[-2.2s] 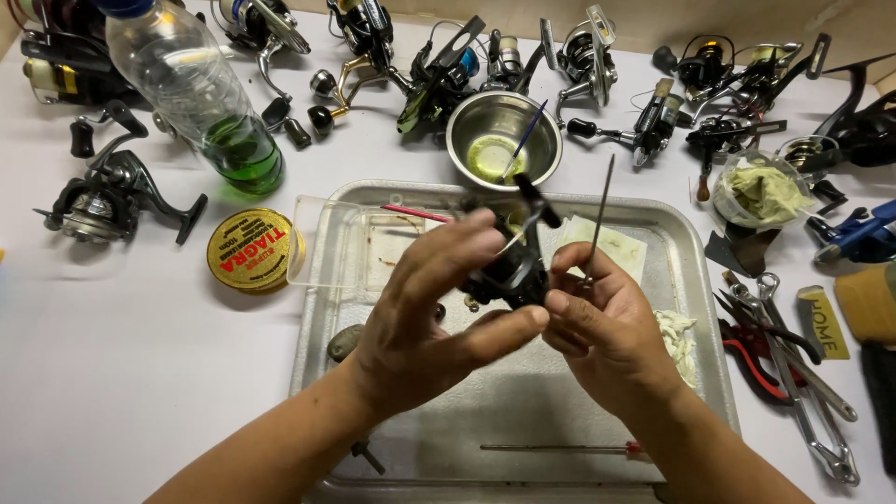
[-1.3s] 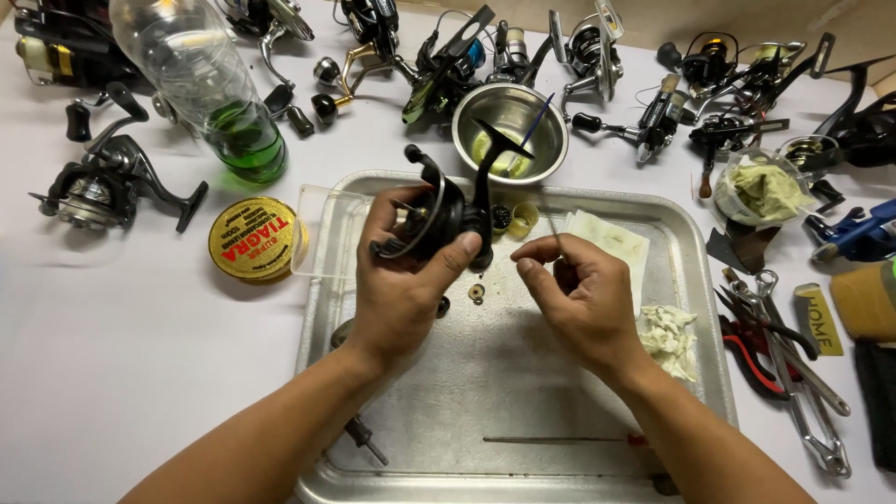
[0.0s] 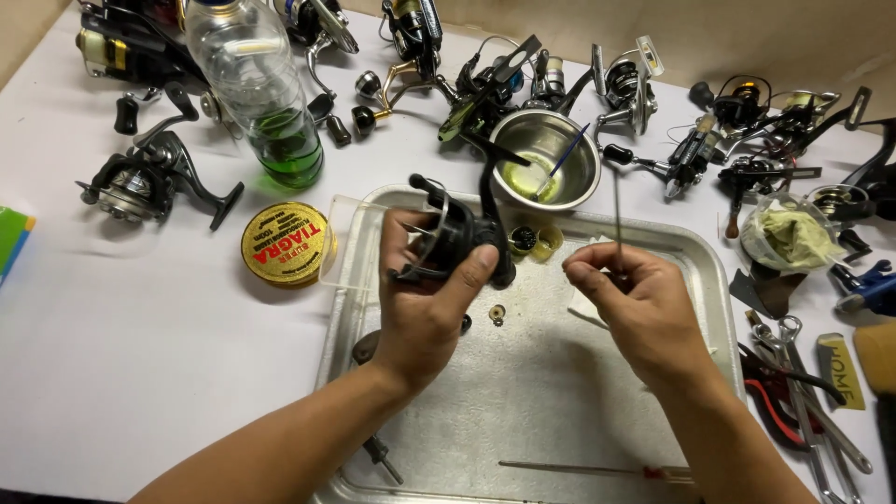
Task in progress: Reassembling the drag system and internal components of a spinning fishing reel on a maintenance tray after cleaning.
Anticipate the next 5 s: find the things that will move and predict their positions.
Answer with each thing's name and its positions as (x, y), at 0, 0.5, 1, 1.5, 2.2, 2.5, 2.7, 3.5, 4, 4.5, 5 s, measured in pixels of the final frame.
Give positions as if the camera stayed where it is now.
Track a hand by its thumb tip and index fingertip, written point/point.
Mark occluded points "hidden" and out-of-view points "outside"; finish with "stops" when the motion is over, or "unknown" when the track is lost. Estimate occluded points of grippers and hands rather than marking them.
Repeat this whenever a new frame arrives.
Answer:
black spinning reel body: (465, 238) (503, 263) (503, 266) (503, 266) (503, 272) (510, 277) (508, 276) (512, 278) (511, 278) (509, 278) (501, 275)
long screwdriver with red handle: (619, 255) (590, 293) (595, 290) (594, 281) (705, 278) (678, 349) (662, 347) (653, 343) (644, 357) (646, 359) (645, 374)
left hand: (490, 250)/(453, 232) (527, 283)/(485, 266) (534, 290)/(487, 271) (531, 288)/(487, 274) (531, 295)/(491, 274) (539, 304)/(489, 284) (540, 303)/(487, 282) (545, 310)/(489, 285) (542, 308)/(487, 286) (541, 308)/(485, 288) (536, 301)/(489, 280)
right hand: (572, 267)/(568, 264) (539, 313)/(532, 309) (534, 314)/(538, 306) (534, 309)/(541, 305) (716, 304)/(711, 272) (694, 354)/(698, 331) (675, 354)/(678, 341) (663, 358)/(656, 340) (668, 368)/(646, 345) (636, 386)/(665, 353) (663, 405)/(661, 371)

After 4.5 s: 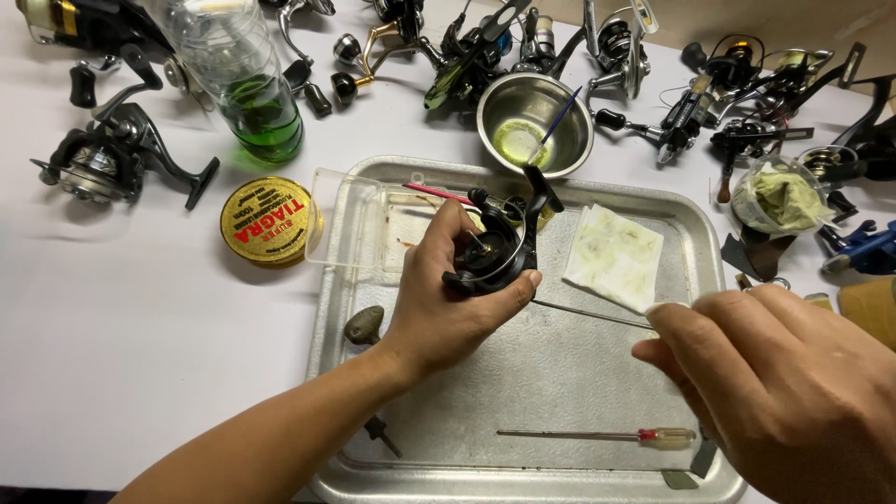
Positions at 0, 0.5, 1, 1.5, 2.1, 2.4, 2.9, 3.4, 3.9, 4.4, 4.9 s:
black spinning reel body: (501, 249) (493, 247) (492, 243) (483, 262) (486, 276) (496, 280) (491, 287) (487, 286) (493, 291) stops
long screwdriver with red handle: (644, 326) (643, 341) (645, 338) (647, 340) (589, 371) (586, 372) (595, 372) (592, 377) (583, 382) (575, 380) (589, 373)
left hand: (535, 279)/(477, 260) (530, 272)/(481, 252) (529, 271)/(475, 247) (518, 278)/(482, 250) (474, 222)/(497, 266) (496, 238)/(494, 266) (474, 232)/(489, 267) (467, 234)/(485, 254) (480, 249)/(489, 263) (485, 262)/(490, 273) (491, 256)/(487, 267)
right hand: (634, 353)/(663, 319) (661, 371)/(660, 338) (651, 363)/(665, 328) (667, 367)/(666, 327) (646, 379)/(583, 357) (626, 401)/(594, 359) (618, 394)/(613, 366) (594, 397)/(591, 391) (594, 372)/(577, 392) (592, 398)/(570, 381) (595, 383)/(593, 374)

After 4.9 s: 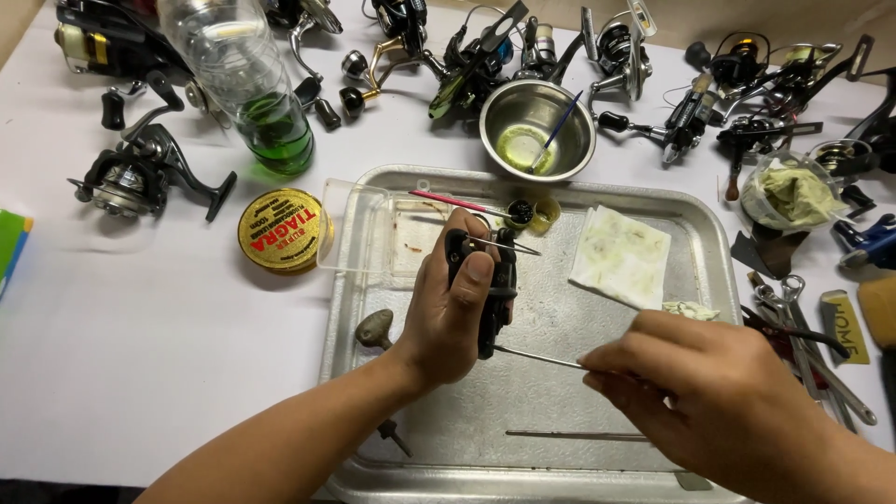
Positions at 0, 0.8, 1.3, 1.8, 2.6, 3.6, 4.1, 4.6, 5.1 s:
long screwdriver with red handle: (588, 368) (637, 345) (613, 340) (619, 338) (625, 347) (634, 342) stops
left hand: (487, 255)/(486, 267) (452, 232)/(484, 250) (472, 248)/(502, 268) (475, 244)/(502, 270) (477, 249)/(504, 265) (461, 230)/(505, 271) (466, 231)/(505, 268) (473, 229)/(504, 271) (479, 231)/(503, 262)
right hand: (595, 378)/(593, 369) (649, 362)/(637, 348) (640, 357)/(630, 317) (622, 356)/(647, 318) (653, 375)/(643, 342) (649, 352)/(652, 330) (647, 345)/(667, 333) (640, 358)/(669, 325) (643, 348)/(665, 320)

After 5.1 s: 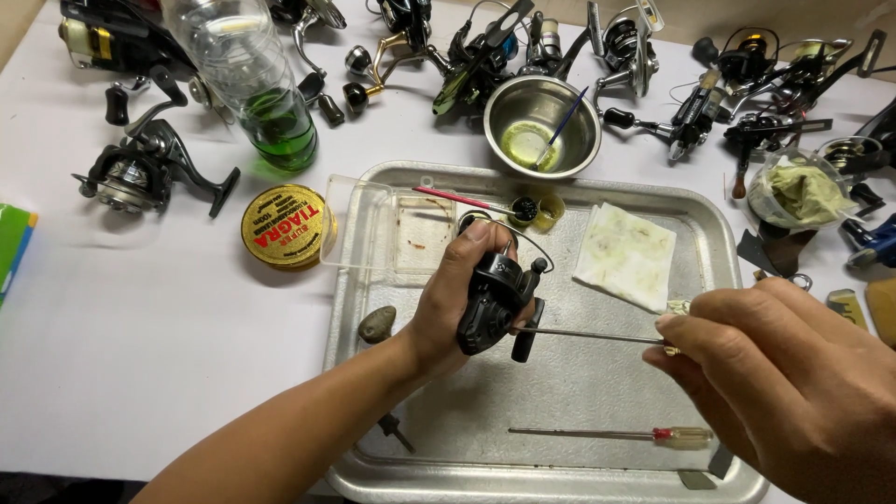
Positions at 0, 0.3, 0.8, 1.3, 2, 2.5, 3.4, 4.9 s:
black spinning reel body: (494, 297) (493, 295) (494, 292) (494, 291) (496, 290) (501, 301) (505, 307) (554, 293)
long screwdriver with red handle: (644, 340) (643, 341) (638, 339) (639, 337) (622, 350) (622, 356) (612, 365) (640, 386)
left hand: (483, 229)/(507, 261) (483, 227)/(504, 253) (484, 226)/(500, 253) (485, 226)/(497, 254) (485, 218)/(501, 259) (501, 231)/(514, 264) (502, 239)/(510, 275) (580, 298)/(569, 258)
right hand: (649, 349)/(672, 321) (632, 359)/(676, 349) (631, 351)/(675, 351) (630, 371)/(659, 331) (662, 396)/(643, 355) (650, 388)/(636, 342) (631, 385)/(616, 375) (630, 263)/(604, 259)

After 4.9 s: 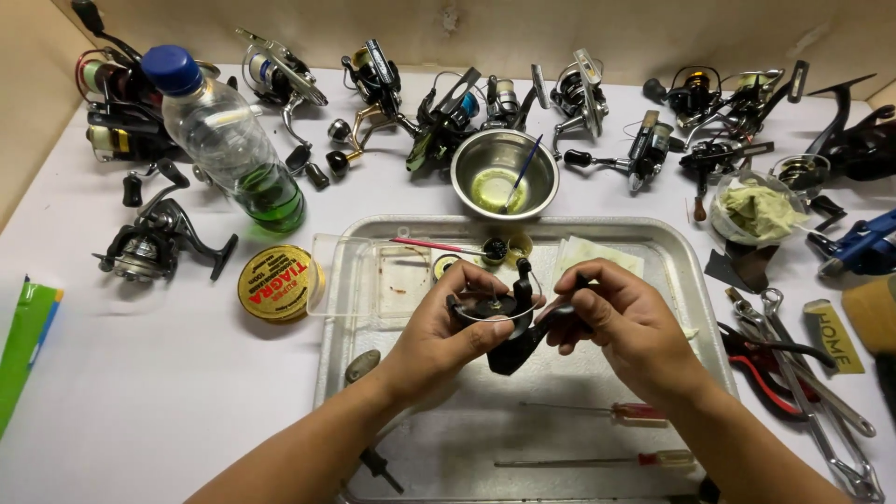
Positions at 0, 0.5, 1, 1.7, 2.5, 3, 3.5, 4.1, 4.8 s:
black spinning reel body: (510, 325) (539, 307) (524, 301) (520, 323) (516, 311) (536, 330) (532, 334) (542, 348) (532, 345)
left hand: (522, 329)/(517, 292) (508, 332)/(506, 295) (524, 339)/(521, 297) (521, 356)/(508, 318) (513, 341)/(504, 306) (526, 367)/(513, 332) (527, 372)/(517, 330) (536, 380)/(533, 328) (530, 366)/(528, 328)
right hand: (578, 292)/(559, 290) (619, 291)/(605, 289) (609, 310)/(596, 300) (596, 345)/(562, 279) (698, 323)/(669, 388) (608, 367)/(556, 264) (579, 392)/(586, 259) (571, 374)/(567, 306) (587, 364)/(596, 287)

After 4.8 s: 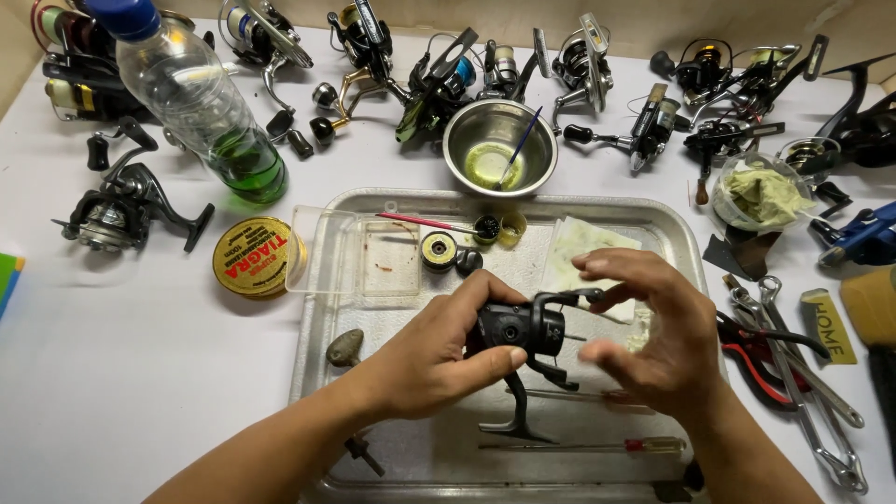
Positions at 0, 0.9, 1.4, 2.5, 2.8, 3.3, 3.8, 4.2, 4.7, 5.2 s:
black spinning reel body: (524, 332) (524, 330) (515, 307) (515, 312) (503, 291) (519, 323) (519, 318) (514, 308) (500, 288) (526, 334)
left hand: (521, 354)/(521, 313) (517, 356)/(519, 310) (504, 330)/(508, 286) (503, 332)/(509, 293) (494, 311)/(496, 272) (513, 341)/(517, 309) (509, 340)/(516, 305) (503, 323)/(507, 292) (488, 298)/(493, 275) (514, 354)/(521, 317)
right hand: (582, 354)/(596, 272) (621, 319)/(588, 264) (564, 310)/(559, 288) (555, 327)/(576, 269) (541, 340)/(564, 325) (580, 381)/(600, 326) (561, 306)/(565, 290) (550, 318)/(563, 257) (544, 317)/(553, 307) (563, 287)/(567, 287)

